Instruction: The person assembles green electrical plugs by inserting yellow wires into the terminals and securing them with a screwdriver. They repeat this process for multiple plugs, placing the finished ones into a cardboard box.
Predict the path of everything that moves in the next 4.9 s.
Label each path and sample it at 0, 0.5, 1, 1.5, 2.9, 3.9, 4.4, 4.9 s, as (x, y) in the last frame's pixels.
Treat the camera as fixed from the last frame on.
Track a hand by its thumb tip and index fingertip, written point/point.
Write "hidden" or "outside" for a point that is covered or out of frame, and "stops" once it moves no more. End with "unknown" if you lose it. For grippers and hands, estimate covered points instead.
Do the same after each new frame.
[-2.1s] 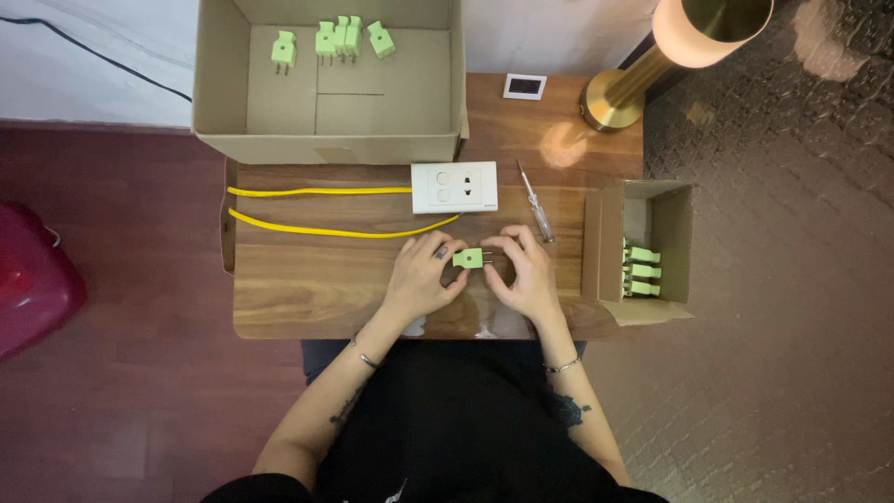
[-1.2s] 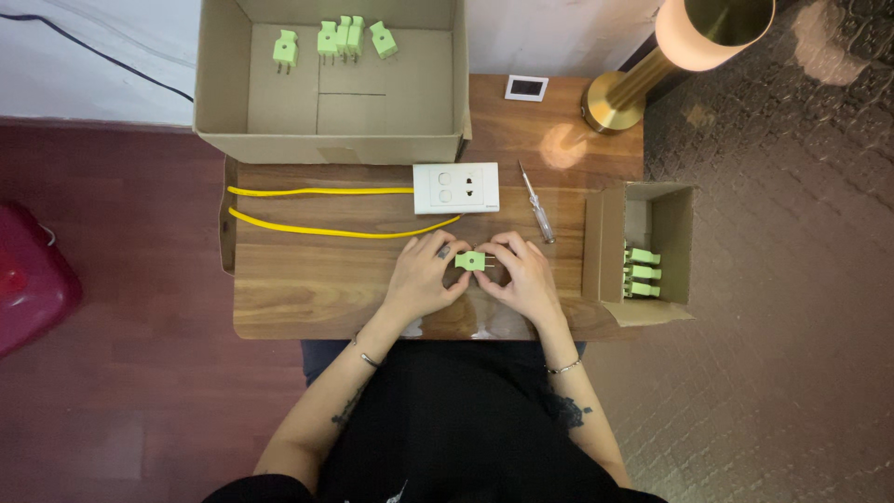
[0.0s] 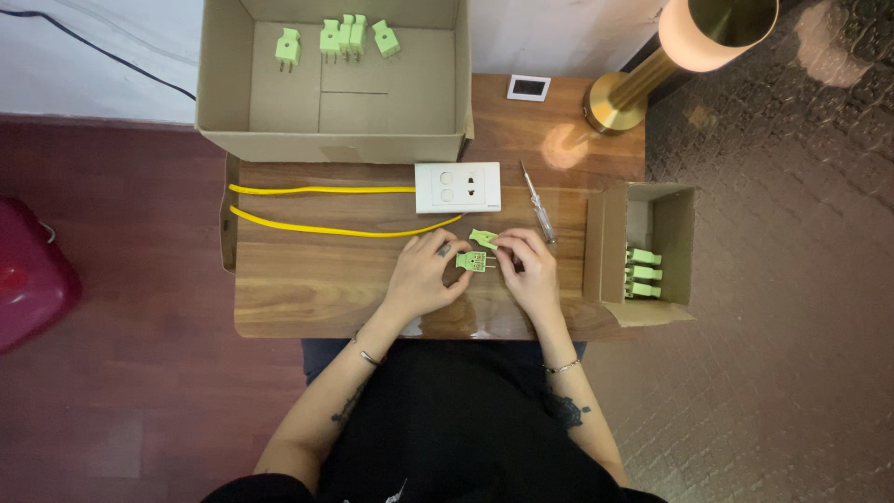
metal plug prong: (490, 267) (490, 267) (490, 267) (491, 267) (491, 265) (489, 263) (494, 249) (493, 249)
right hand: (497, 250)/(493, 244) (498, 249)/(496, 242) (502, 245)/(500, 237) (506, 248)/(502, 242) (505, 247)/(507, 246) (491, 268)/(490, 265) (502, 255)/(502, 254) (503, 256)/(500, 251)

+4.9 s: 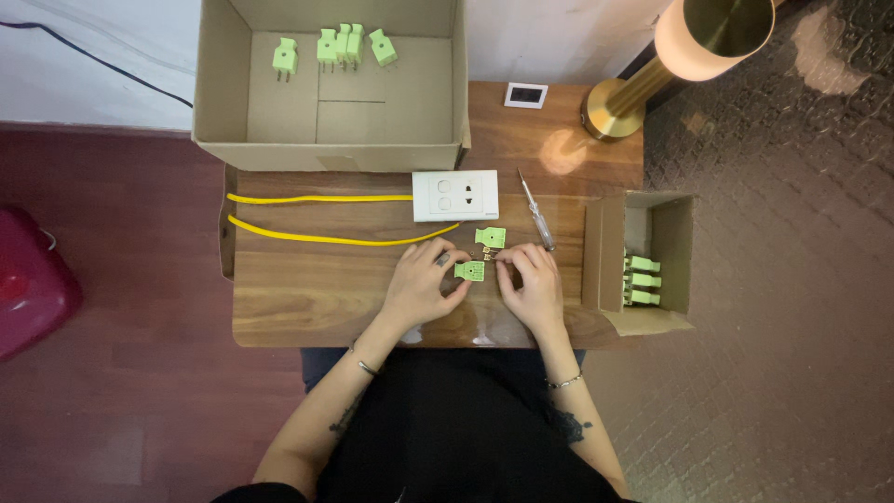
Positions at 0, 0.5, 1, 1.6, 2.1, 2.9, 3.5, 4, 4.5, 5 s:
left hand: (466, 287)/(467, 262) (441, 255)/(451, 240) (443, 251)/(441, 245) (443, 272)/(450, 272) (444, 271)/(450, 273) (446, 277)/(452, 274) (450, 273)/(451, 272) stops
right hand: (500, 265)/(497, 260) (479, 283)/(483, 263) (480, 283)/(481, 264) (479, 282)/(481, 263) (479, 282)/(482, 262) (479, 282)/(481, 263) (478, 282)/(481, 263) (478, 281)/(481, 262) (497, 267)/(497, 261) (496, 269)/(494, 266)

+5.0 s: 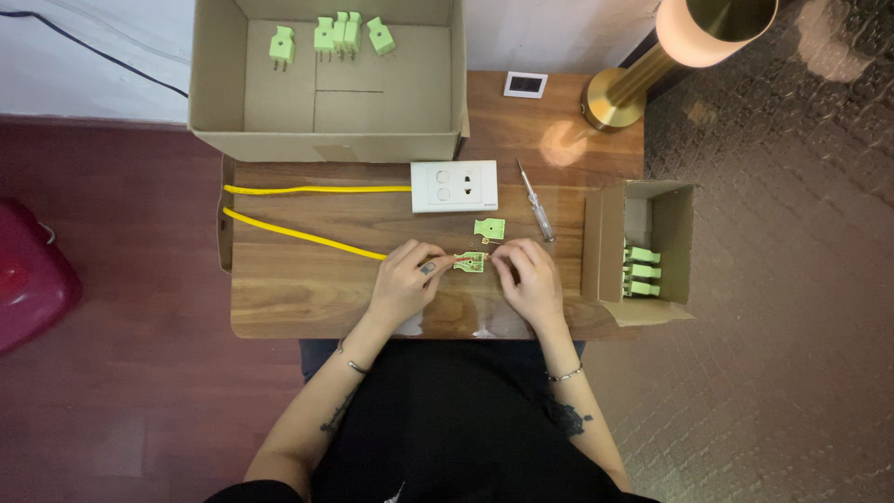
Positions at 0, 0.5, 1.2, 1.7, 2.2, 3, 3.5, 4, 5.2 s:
metal plug prong: (489, 240) (489, 240) (489, 240) (491, 242) (489, 255) (481, 258) (476, 256) (474, 257) (486, 255)
right hand: (496, 260)/(494, 257) (491, 268)/(484, 271) (496, 267)/(485, 270) (503, 248)/(504, 245) (498, 256)/(497, 256) (484, 263)/(485, 261) (479, 264)/(479, 261) (479, 264)/(479, 258) (492, 242)/(491, 225)

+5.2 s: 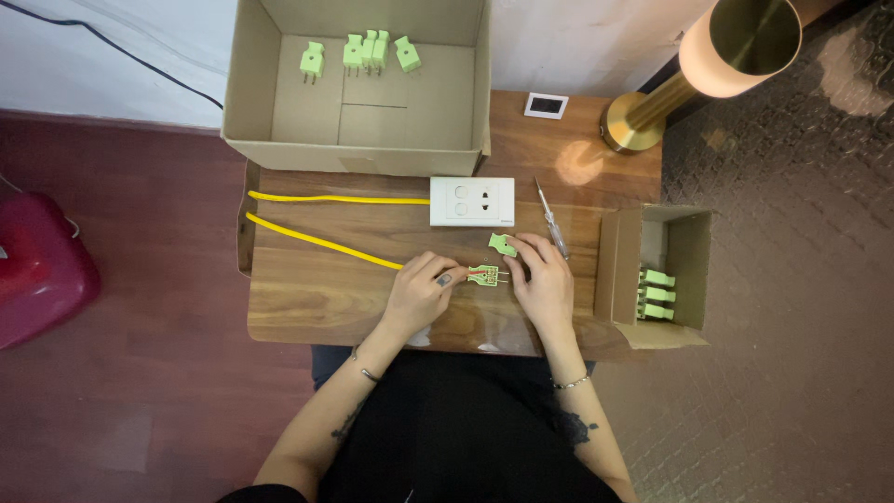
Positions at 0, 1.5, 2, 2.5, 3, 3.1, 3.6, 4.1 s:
green plug cover: (503, 245) (511, 259) (487, 277) stops
left hand: (463, 271)/(465, 273) (461, 272)/(466, 273) (464, 275)/(464, 275) (466, 276)/(465, 275) (466, 278)/(465, 272) (466, 278)/(468, 271) (481, 288)/(478, 275) (484, 287)/(483, 275)
right hand: (507, 259)/(507, 243) (508, 275)/(517, 252) (492, 292)/(494, 268) (490, 293)/(491, 271) (488, 291)/(490, 273) (487, 293)/(490, 274) (489, 294)/(491, 280) (494, 289)/(494, 279)

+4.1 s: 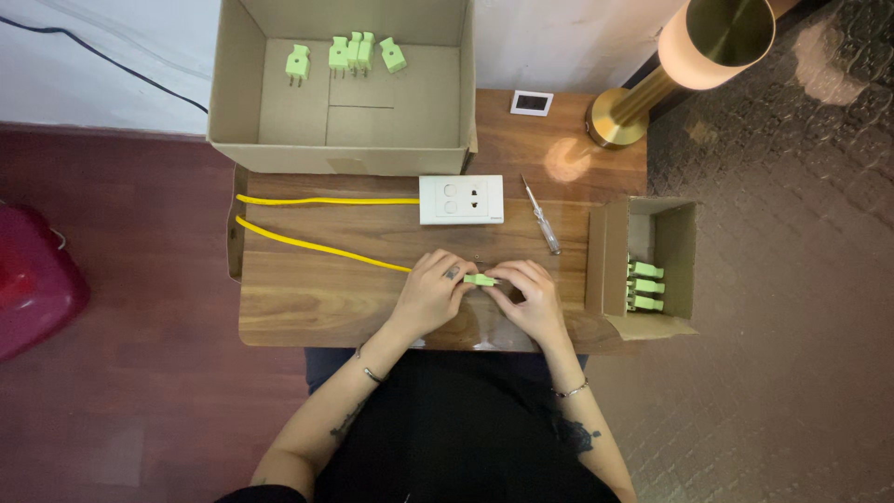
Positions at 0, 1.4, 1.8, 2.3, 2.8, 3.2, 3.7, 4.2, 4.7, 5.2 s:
left hand: (475, 284)/(474, 272) (476, 285)/(471, 283) (478, 286)/(470, 285) (466, 265)/(471, 263) (460, 263)/(459, 255) (462, 261)/(457, 261) (478, 279)/(475, 273) (479, 281)/(476, 276) (478, 285)/(478, 276) (467, 287)/(476, 281)

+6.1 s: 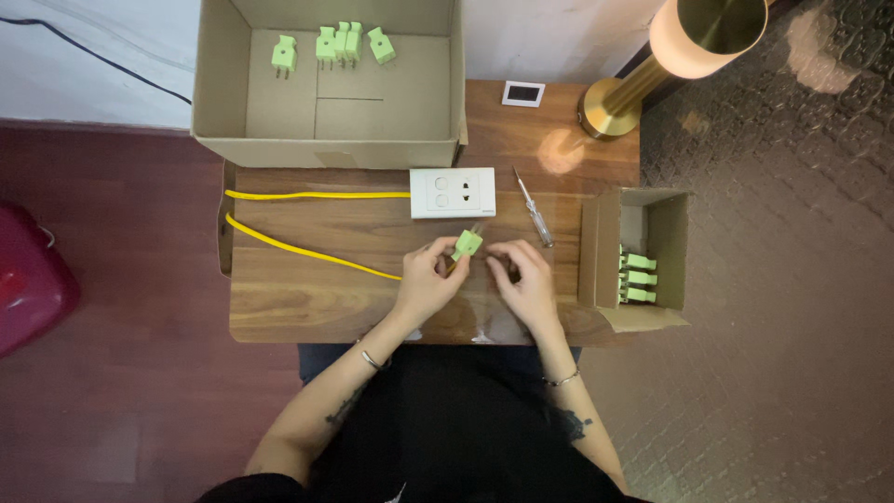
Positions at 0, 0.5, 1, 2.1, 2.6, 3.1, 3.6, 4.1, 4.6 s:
clear-handled screwdriver: (534, 210) (534, 210) (534, 210) (533, 209) (540, 242) (507, 270) stops
right hand: (491, 261)/(488, 249) (480, 255)/(479, 254) (480, 250)/(480, 250) (531, 230)/(546, 226) (544, 256)/(554, 250) (515, 286)/(521, 279) (516, 281)/(518, 275) (513, 276)/(516, 268) (510, 278)/(516, 267)

